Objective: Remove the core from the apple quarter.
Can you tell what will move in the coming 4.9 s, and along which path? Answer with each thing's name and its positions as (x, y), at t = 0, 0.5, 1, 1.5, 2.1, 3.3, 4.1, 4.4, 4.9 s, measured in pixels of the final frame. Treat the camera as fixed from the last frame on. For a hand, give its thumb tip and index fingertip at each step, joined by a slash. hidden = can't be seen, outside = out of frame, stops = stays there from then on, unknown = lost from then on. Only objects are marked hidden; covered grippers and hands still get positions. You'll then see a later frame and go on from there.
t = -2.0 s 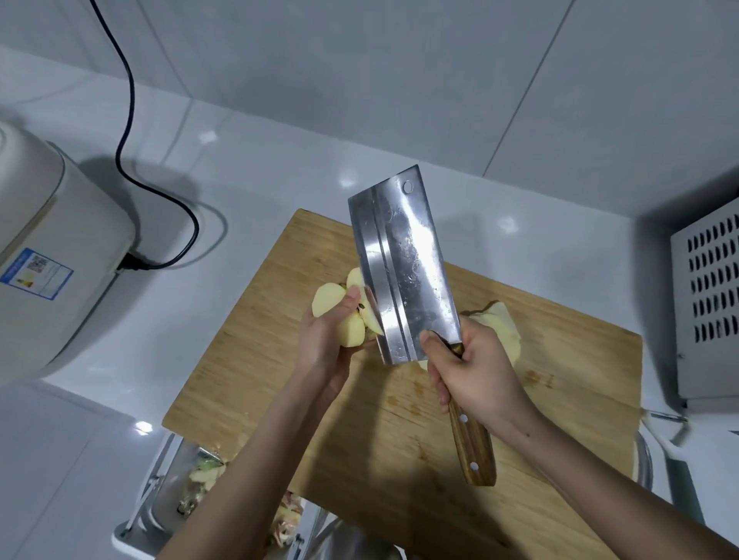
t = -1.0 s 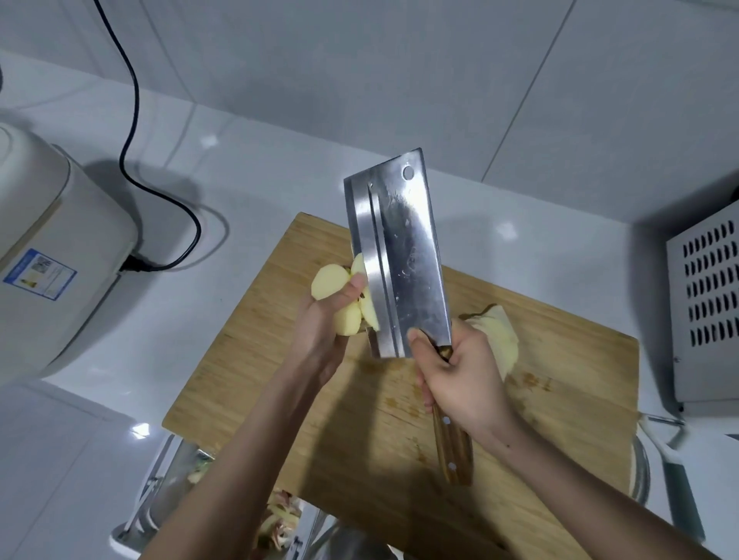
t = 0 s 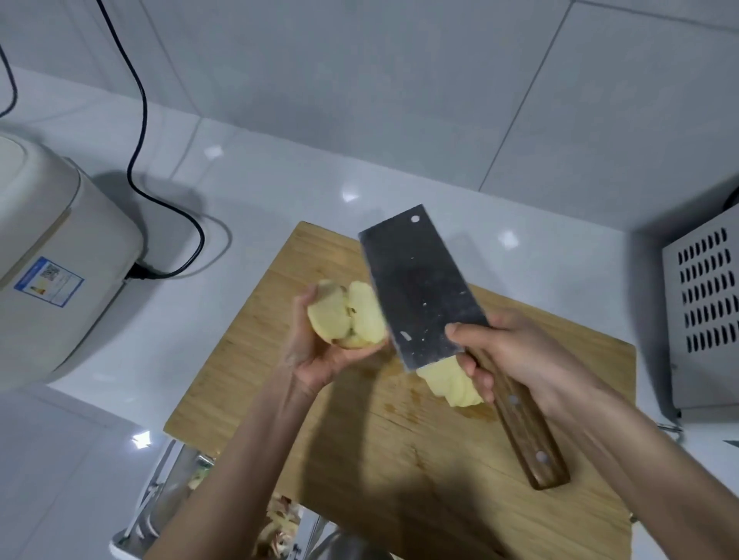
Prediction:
steel cleaver with wooden handle: (439, 318) (373, 303) (355, 330) (360, 322) (350, 323) (416, 304) (442, 317) (442, 316) (437, 311)
peeled apple piece: (346, 313) (346, 318) (357, 314) (356, 313) (363, 311) (348, 310) (361, 312) (360, 313) (367, 316)
left hand: (337, 289)/(377, 292) (342, 302)/(362, 278) (355, 315)/(368, 274) (357, 319)/(367, 277) (343, 302)/(365, 277) (362, 292)/(360, 283) (372, 290)/(387, 287) (374, 289)/(387, 291) (388, 298)/(391, 294)
right hand: (444, 328)/(456, 344) (409, 360)/(417, 367) (432, 405)/(425, 393) (432, 403)/(425, 389) (419, 414)/(414, 389) (432, 323)/(435, 340) (445, 341)/(447, 357) (447, 340)/(448, 356) (437, 339)/(439, 352)

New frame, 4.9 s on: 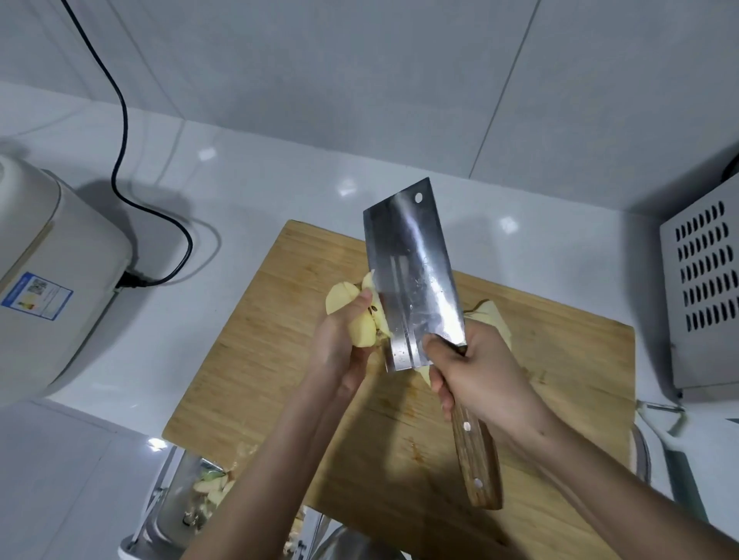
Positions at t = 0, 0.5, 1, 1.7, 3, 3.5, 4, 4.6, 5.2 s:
steel cleaver with wooden handle: (423, 305) (421, 307) (413, 343) (343, 374) (274, 467) (378, 407) (389, 393) (417, 389) (372, 393)
peeled apple piece: (354, 313) (354, 322) (338, 367) (264, 406) (143, 498) (288, 402) (297, 382) (333, 375) (326, 409)
apple core wedge: (376, 304) (378, 313) (364, 351) (304, 387) hidden hidden hidden hidden hidden
left hand: (375, 294)/(377, 289) (379, 302)/(383, 295) (365, 342)/(360, 333) (313, 377)/(306, 360) (155, 475)/(170, 460) (318, 364)/(299, 361) (295, 353)/(307, 355) (359, 394)/(315, 342) (344, 441)/(308, 374)
right hand: (424, 333)/(425, 347) (425, 338)/(425, 354) (418, 368)/(433, 389) (354, 399)/(363, 426) (283, 489)/(287, 507) (383, 430)/(384, 443) (394, 412)/(395, 425) (428, 419)/(435, 437) (396, 420)/(407, 441)

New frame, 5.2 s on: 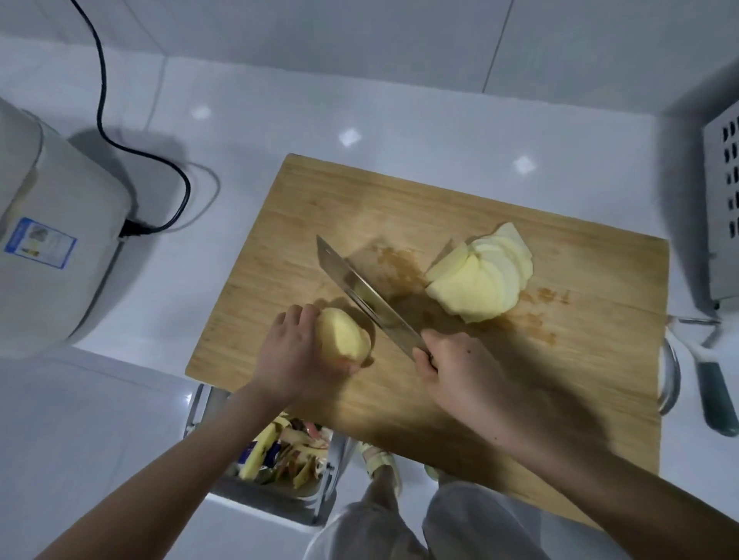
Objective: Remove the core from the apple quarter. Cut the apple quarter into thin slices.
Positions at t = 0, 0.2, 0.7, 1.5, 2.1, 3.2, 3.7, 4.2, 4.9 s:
steel cleaver with wooden handle: (387, 318) (395, 307) (395, 307) (376, 308) (370, 300) (364, 319) (356, 310) (416, 288) (462, 288)
peeled apple piece: (342, 337) (346, 346) (327, 319) (331, 316) (330, 316) (323, 323) (323, 323) (323, 323) (383, 309)
left hand: (362, 368)/(321, 308) (338, 383)/(370, 320) (337, 318)/(297, 304) (344, 326)/(321, 300) (344, 325)/(321, 296) (270, 319)/(276, 314) (220, 430)/(231, 437) (291, 345)/(270, 327) (369, 323)/(405, 284)
right hand: (414, 343)/(425, 360) (421, 337)/(432, 354) (422, 335)/(432, 350) (416, 335)/(410, 337) (410, 324)/(419, 333) (374, 339)/(386, 352) (370, 329)/(378, 342) (429, 309)/(434, 320) (481, 310)/(507, 329)

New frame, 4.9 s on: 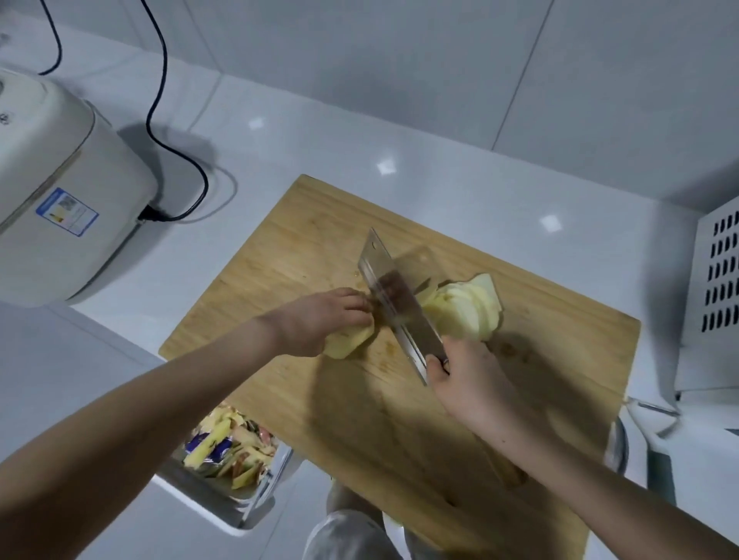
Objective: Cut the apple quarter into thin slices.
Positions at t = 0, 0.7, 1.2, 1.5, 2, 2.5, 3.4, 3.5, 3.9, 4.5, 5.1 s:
steel cleaver with wooden handle: (412, 323) (380, 322) (368, 317) (365, 323) (365, 319) stops
left hand: (332, 340)/(374, 311) (330, 354)/(347, 327) (331, 351)/(351, 325) (325, 356)/(352, 324) (324, 358)/(349, 325) (333, 350)/(353, 324) (332, 350)/(354, 325) stops
right hand: (429, 347)/(443, 370) (405, 354)/(405, 350) (398, 355)/(393, 358) (399, 364)/(392, 363) (395, 357)/(388, 358) (396, 354)/(392, 360) (393, 357)/(384, 359) (392, 357)/(384, 360) (389, 356)/(388, 362) stops

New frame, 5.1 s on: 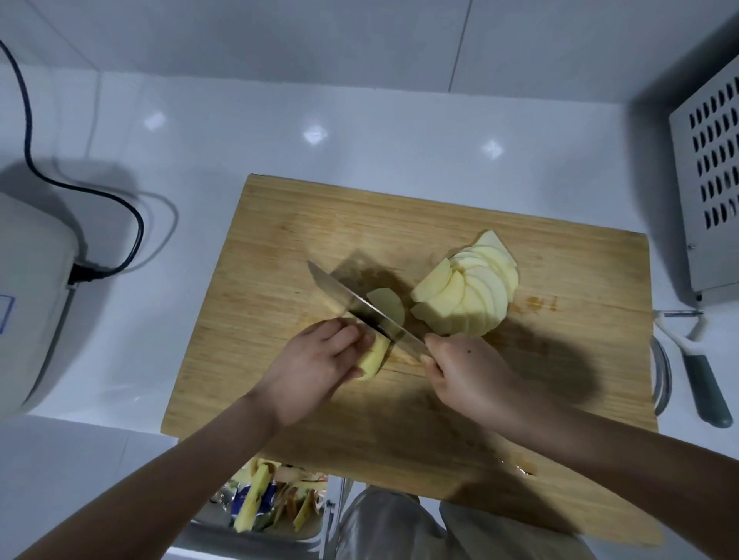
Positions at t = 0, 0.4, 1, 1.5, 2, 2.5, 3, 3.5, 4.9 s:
steel cleaver with wooden handle: (383, 323) (391, 331) (380, 326) (384, 328) (379, 322) (379, 325) (382, 320) (366, 325) (364, 326)
left hand: (360, 367)/(370, 336) (363, 366)/(371, 336) (360, 364)/(362, 331) (363, 364)/(359, 332) (359, 364)/(360, 329) (360, 364)/(359, 330) stops
right hand: (423, 352)/(428, 364) (443, 360)/(438, 362) (424, 354)/(431, 364) (435, 361)/(434, 370) (418, 352)/(426, 366) (433, 355)/(448, 376) (420, 350)/(433, 367) (416, 353)/(427, 372) (412, 349)/(432, 372)

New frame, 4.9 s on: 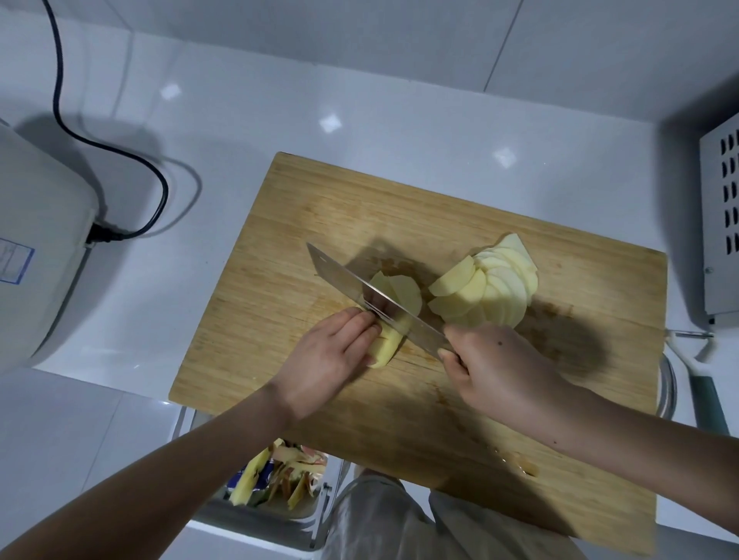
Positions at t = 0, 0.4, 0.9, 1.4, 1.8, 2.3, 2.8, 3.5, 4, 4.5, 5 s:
steel cleaver with wooden handle: (390, 312) (395, 311) (379, 309) (390, 311) (377, 308) (389, 308) (383, 311) (391, 311) (374, 308) (384, 312) (367, 310)
peeled apple piece: (380, 341) (380, 341) (379, 341) (380, 341) (378, 342) (379, 342) (378, 344) (367, 338) stops
left hand: (371, 349)/(372, 321) (372, 348)/(373, 320) (372, 351)/(375, 322) (370, 351)/(373, 323) (371, 352)/(373, 324) (369, 349)/(369, 324) (368, 351)/(372, 322) (371, 354)/(337, 311) (374, 358)/(343, 323) stops
right hand: (435, 340)/(456, 363) (440, 335)/(459, 359) (416, 342)/(426, 358) (435, 342)/(448, 362) (414, 337)/(424, 353) (430, 343)/(445, 364) (421, 335)/(432, 352) (428, 342)/(441, 358) (407, 337)/(422, 354) (419, 344)/(431, 358) (400, 341)/(416, 359)

